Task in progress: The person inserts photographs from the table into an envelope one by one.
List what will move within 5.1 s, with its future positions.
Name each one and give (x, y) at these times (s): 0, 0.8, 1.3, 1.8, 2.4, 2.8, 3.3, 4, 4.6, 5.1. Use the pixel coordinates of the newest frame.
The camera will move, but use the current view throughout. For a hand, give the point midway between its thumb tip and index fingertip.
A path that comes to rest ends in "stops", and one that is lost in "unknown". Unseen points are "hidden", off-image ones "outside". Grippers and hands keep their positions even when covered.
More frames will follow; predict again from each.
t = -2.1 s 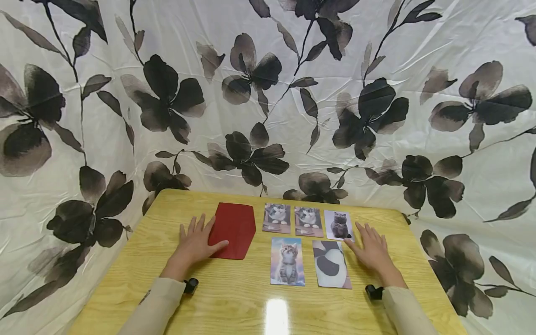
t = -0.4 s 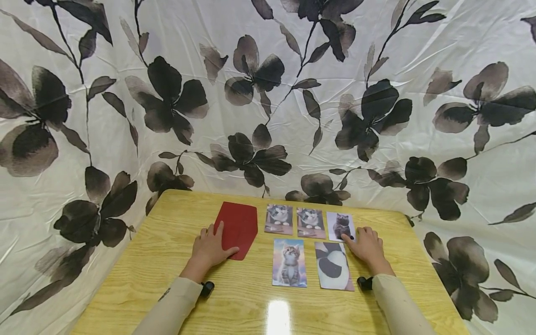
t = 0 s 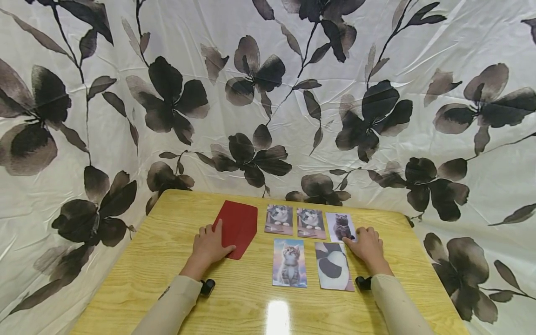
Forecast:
red envelope: (234, 230) (234, 230) (236, 226) (240, 225) (243, 225) (244, 226) stops
photo of dark cat on pale background: (341, 227) (342, 228) (342, 228) (343, 228) (335, 214) (312, 213) (290, 214) (272, 217) (266, 218) (261, 217)
left hand: (221, 232) (214, 235) (216, 236) (222, 237) (225, 238) (227, 238) (230, 240) stops
right hand: (342, 234) (342, 237) (342, 240) (349, 232) (338, 225) (316, 222) (295, 223) (277, 225) (269, 225) (264, 225)

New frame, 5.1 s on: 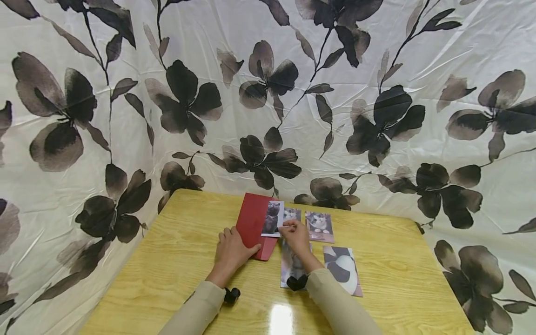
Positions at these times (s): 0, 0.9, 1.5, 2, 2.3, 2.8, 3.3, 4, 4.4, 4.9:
right hand: (273, 226) (261, 225) (263, 225) (293, 224) (310, 224) (320, 234) (319, 239) (319, 238) (321, 233) (323, 233)

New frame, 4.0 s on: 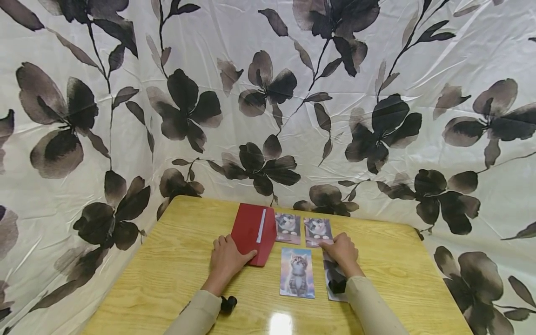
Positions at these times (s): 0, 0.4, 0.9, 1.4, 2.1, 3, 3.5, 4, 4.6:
photo of gray and white kitten: (318, 233) (319, 232) (318, 232) (320, 228) (319, 218) (288, 224) (278, 227) (274, 227) (271, 227)
right hand: (319, 244) (321, 240) (322, 239) (324, 236) (321, 229) (290, 233) (281, 236) (277, 237) (272, 235)

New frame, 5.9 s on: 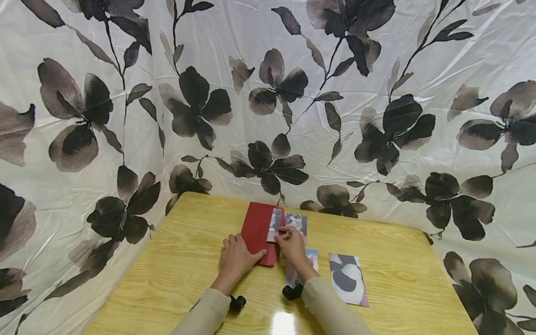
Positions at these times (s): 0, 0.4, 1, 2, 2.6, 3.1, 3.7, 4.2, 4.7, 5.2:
right hand: (269, 231) (267, 231) (264, 231) (287, 230) (297, 234) (294, 236) (292, 239) (294, 235) (296, 233) (300, 227)

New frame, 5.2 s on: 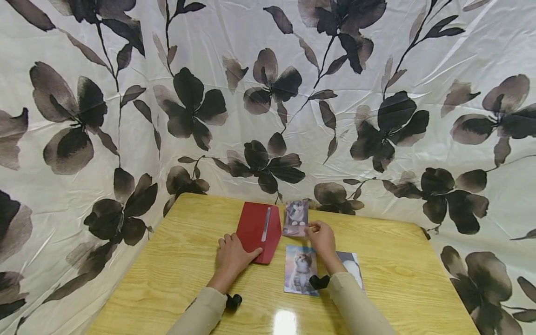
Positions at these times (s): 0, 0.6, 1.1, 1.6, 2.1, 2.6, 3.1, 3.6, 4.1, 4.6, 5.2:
photo of gray and white kitten: (296, 219) (296, 214) (282, 221) (277, 226) (277, 226) (275, 225) (272, 224) stops
right hand: (298, 226) (298, 223) (285, 230) (280, 233) (278, 231) (274, 230) (268, 228) (267, 229) (265, 229) stops

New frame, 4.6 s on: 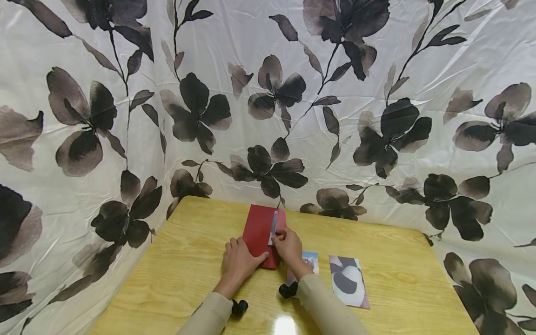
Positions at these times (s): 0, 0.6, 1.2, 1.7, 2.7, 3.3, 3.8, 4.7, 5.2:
right hand: (266, 233) (264, 234) (267, 233) (279, 232) (310, 239) (332, 253) (343, 267) (347, 286) (348, 284)

